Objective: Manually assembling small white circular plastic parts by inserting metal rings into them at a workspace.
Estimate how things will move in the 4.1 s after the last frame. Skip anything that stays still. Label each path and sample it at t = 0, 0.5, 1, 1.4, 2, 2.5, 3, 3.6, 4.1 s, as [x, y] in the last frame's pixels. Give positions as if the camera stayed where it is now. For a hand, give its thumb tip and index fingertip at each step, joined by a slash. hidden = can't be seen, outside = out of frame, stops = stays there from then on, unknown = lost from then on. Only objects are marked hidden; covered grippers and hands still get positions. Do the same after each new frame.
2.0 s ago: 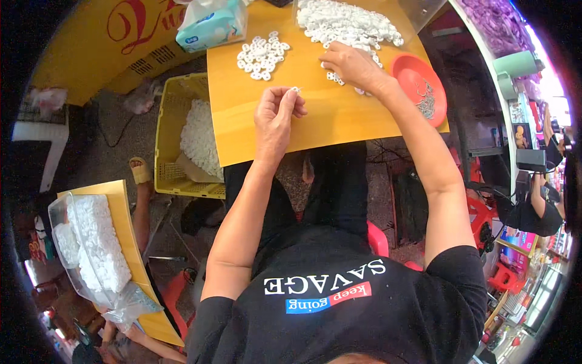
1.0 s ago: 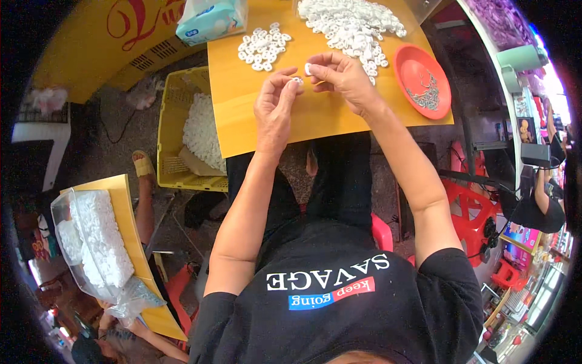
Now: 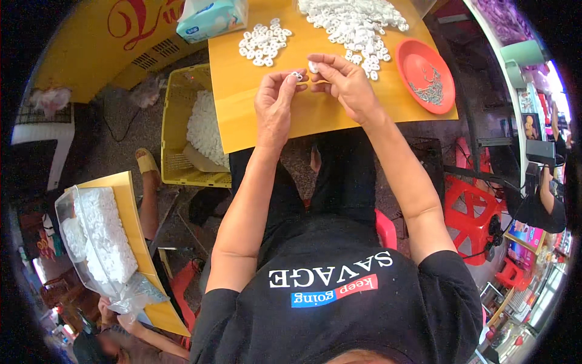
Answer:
white plastic part: [297, 76] [298, 77] [299, 75] [300, 77] [298, 76] [293, 72] [285, 96] [246, 124] hidden
white plastic part: [313, 66] [315, 65] [310, 69] [311, 68] [303, 72] [294, 70] [286, 94] [248, 122] hidden
left hand: [292, 75]/[295, 73] [293, 75]/[296, 74] [297, 76]/[298, 77] [297, 76]/[298, 77] [296, 76]/[296, 78] [290, 73]/[293, 74] [282, 97]/[300, 83] [246, 125]/[256, 110] [192, 116]/[169, 108]
right hand: [321, 65]/[311, 58] [316, 68]/[310, 60] [315, 69]/[308, 59] [316, 68]/[309, 61] [310, 73]/[304, 63] [301, 72]/[299, 65] [299, 93]/[295, 65] [261, 122]/[258, 83] [341, 54]/[339, 49]

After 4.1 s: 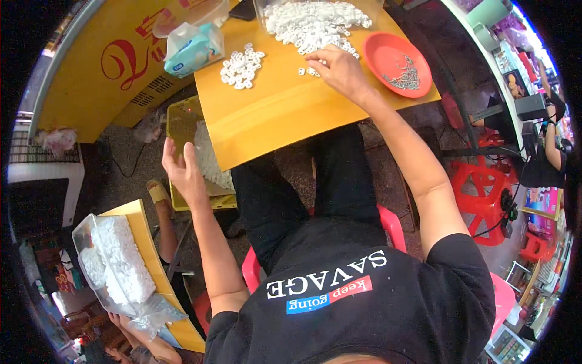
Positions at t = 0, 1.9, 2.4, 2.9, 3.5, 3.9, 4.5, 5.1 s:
small metal ring: hidden hidden hidden [397, 48] [300, 89] stops
left hand: [188, 143]/[168, 139] [287, 97]/[286, 95] [286, 98]/[285, 95] [288, 98]/[288, 94] [294, 93]/[294, 93] stops
right hand: [311, 62]/[309, 58] [401, 58]/[400, 55] [393, 54]/[393, 51] [401, 48]/[395, 47] [305, 83]/[303, 84] [303, 85]/[299, 86] [300, 83]/[302, 90] [299, 84]/[302, 92]

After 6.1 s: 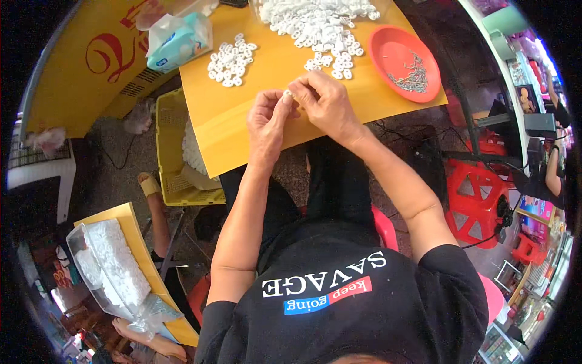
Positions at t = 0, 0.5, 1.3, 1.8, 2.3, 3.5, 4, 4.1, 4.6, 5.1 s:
white plastic part: hidden hidden hidden hidden [326, 62] [305, 81] [296, 83] stops
right hand: [294, 87]/[299, 85] [294, 88]/[302, 86] [301, 78]/[301, 80] [328, 55]/[329, 51] [331, 58]/[331, 54] [312, 85]/[305, 75] [305, 85]/[297, 77] stops

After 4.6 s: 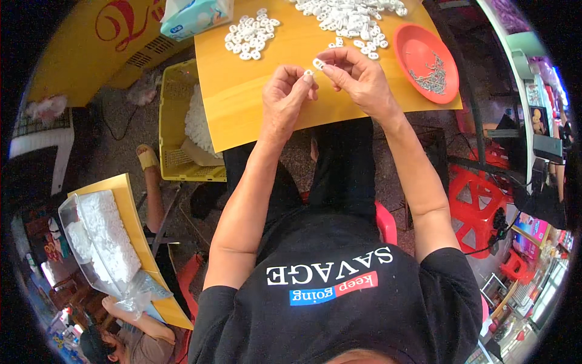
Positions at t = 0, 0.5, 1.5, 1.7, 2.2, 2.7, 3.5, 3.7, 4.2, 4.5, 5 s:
white plastic part: [308, 74] [307, 74] [310, 73] [309, 73] [314, 83] [230, 144] hidden hidden hidden hidden hidden
white plastic part: [318, 64] [317, 64] [314, 69] [312, 69] [315, 81] [231, 143] hidden hidden hidden hidden hidden
white plastic part: hidden hidden hidden hidden hidden hidden hidden hidden [342, 51] [338, 59] [329, 74]
left hand: [309, 75]/[307, 76] [307, 74]/[305, 75] [309, 75]/[308, 77] [310, 75]/[309, 77] [312, 91]/[308, 80] [227, 149]/[246, 132] [172, 118]/[161, 109] [225, 100]/[220, 85] [320, 67]/[323, 61] [321, 72]/[319, 68] [327, 75]/[330, 70]
right hand: [327, 68]/[321, 59] [325, 68]/[320, 59] [322, 72]/[318, 64] [319, 73]/[318, 68] [325, 83]/[323, 62] [243, 143]/[242, 98] [356, 49]/[356, 45] [350, 54]/[353, 49] [347, 51]/[348, 52] [328, 66]/[331, 65] [340, 76]/[347, 72]

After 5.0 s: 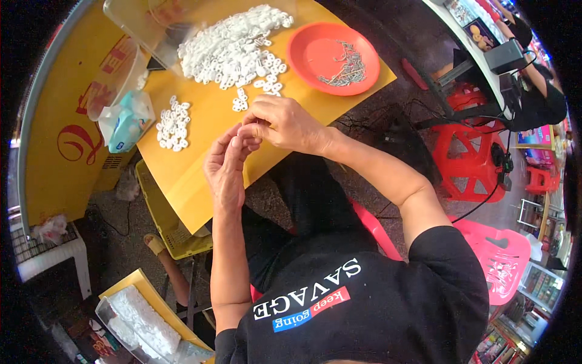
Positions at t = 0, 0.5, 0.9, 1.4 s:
white plastic part: [239, 135] [233, 140] [226, 139] [224, 134]
left hand: [237, 136]/[241, 128] [232, 144]/[231, 138] [226, 143]/[228, 137] [222, 137]/[226, 134]
right hand: [247, 132]/[253, 123] [313, 54]/[313, 50] [311, 57]/[313, 53] [248, 110]/[244, 109]

